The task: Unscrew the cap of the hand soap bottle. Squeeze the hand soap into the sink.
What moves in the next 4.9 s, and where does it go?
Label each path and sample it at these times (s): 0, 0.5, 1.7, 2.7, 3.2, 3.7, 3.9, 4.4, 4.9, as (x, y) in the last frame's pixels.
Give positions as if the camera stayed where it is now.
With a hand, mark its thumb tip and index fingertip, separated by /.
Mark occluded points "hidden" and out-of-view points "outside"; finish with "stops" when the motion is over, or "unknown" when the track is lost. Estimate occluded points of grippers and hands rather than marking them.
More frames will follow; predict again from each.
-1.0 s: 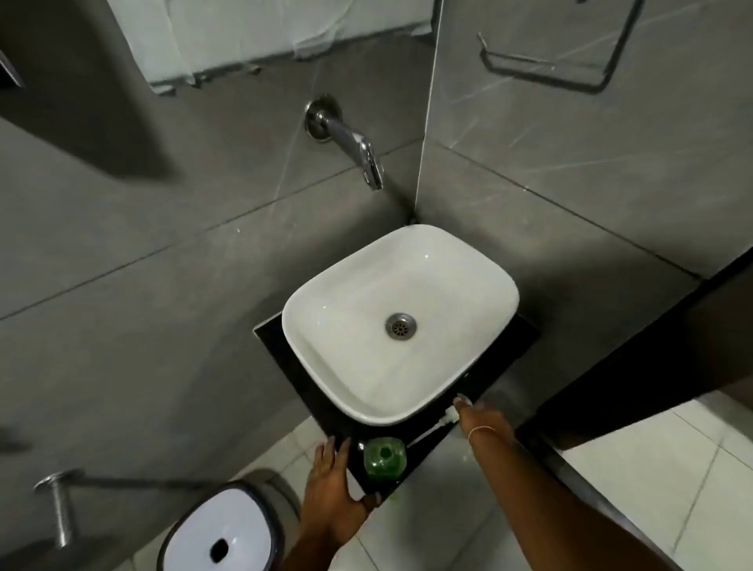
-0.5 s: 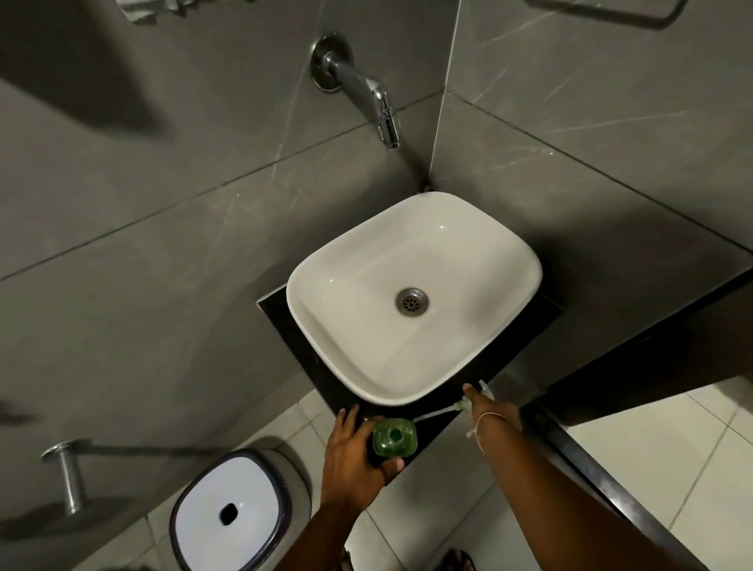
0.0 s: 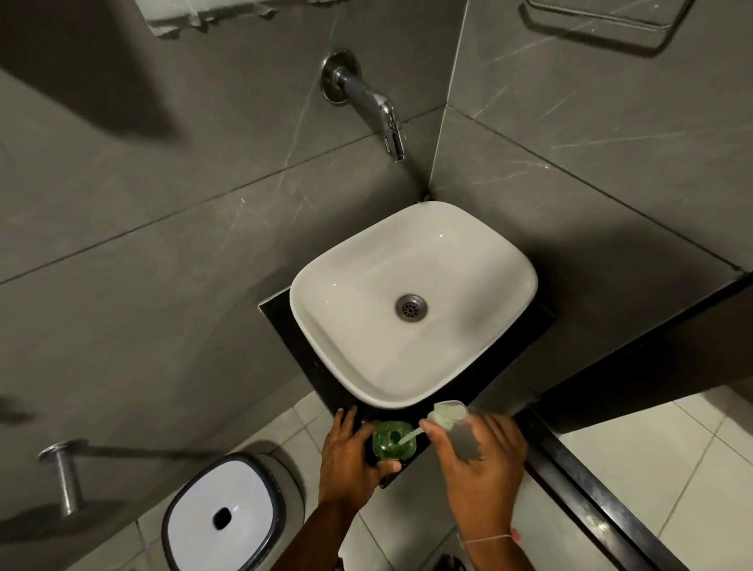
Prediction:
white soap pump cap with tube: (445, 417) (407, 424) (399, 428) (395, 439) (394, 431) (396, 428) (392, 430) (394, 437) (398, 438)
left hand: (402, 466)/(384, 421) (401, 464)/(382, 420) (388, 458)/(379, 421) (387, 459)/(377, 420) (386, 459)/(378, 421) (388, 459)/(379, 419) (397, 460)/(379, 421) (397, 460)/(379, 420) (386, 459)/(377, 419)
right hand: (422, 425)/(446, 424) (390, 437)/(410, 423) (377, 445)/(397, 432) (375, 446)/(399, 430) (371, 447)/(394, 423) (375, 447)/(395, 428) (388, 445)/(388, 423) (388, 445)/(394, 425) (376, 464)/(403, 427)

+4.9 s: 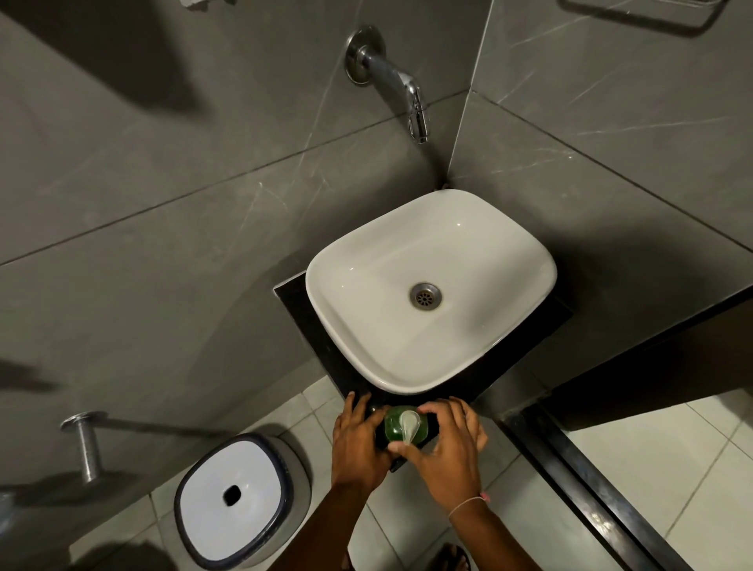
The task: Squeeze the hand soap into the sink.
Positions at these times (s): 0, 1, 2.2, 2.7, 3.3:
right hand: (388, 446)/(415, 412) (396, 437)/(407, 403) (385, 427)/(409, 405) (398, 432)/(406, 409) (426, 422)/(423, 400)

